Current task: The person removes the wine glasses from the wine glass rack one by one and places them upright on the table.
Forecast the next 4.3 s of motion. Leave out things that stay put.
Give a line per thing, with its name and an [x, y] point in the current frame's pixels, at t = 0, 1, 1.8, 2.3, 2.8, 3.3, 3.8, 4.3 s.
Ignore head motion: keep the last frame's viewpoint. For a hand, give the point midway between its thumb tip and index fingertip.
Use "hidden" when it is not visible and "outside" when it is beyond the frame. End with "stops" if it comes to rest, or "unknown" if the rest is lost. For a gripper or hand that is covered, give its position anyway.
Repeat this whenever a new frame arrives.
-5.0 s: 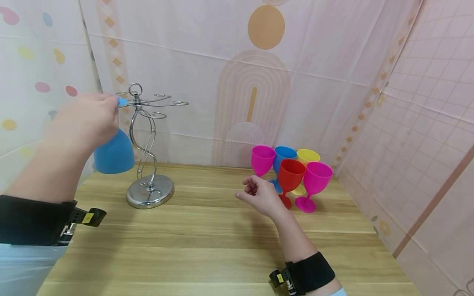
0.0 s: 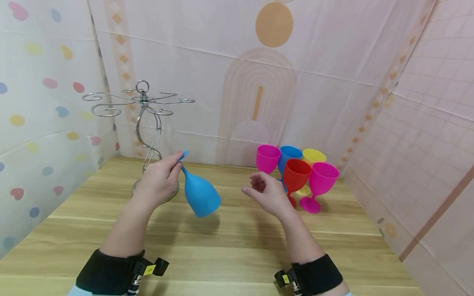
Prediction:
blue plastic wine glass: [196, 188] [211, 189] [218, 176] [225, 175] [226, 177] [233, 175] [241, 171] [252, 169]
left hand: [172, 158] [175, 166] [180, 172] [187, 177] [190, 180] [192, 173] stops
right hand: [235, 183] [240, 174] [235, 172] [236, 171] [237, 172] [242, 169] [249, 166] [257, 162]

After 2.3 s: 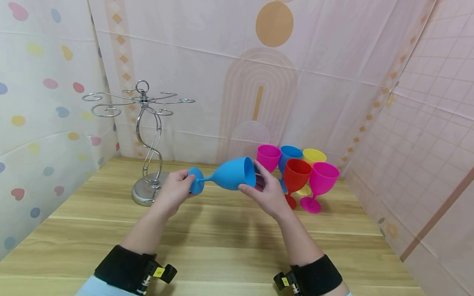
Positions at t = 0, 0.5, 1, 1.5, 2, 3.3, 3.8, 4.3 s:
blue plastic wine glass: [225, 175] [227, 177] [233, 175] [242, 171] [253, 169] [265, 175] [266, 178] hidden
right hand: [237, 171] [237, 172] [242, 169] [249, 166] [257, 162] stops

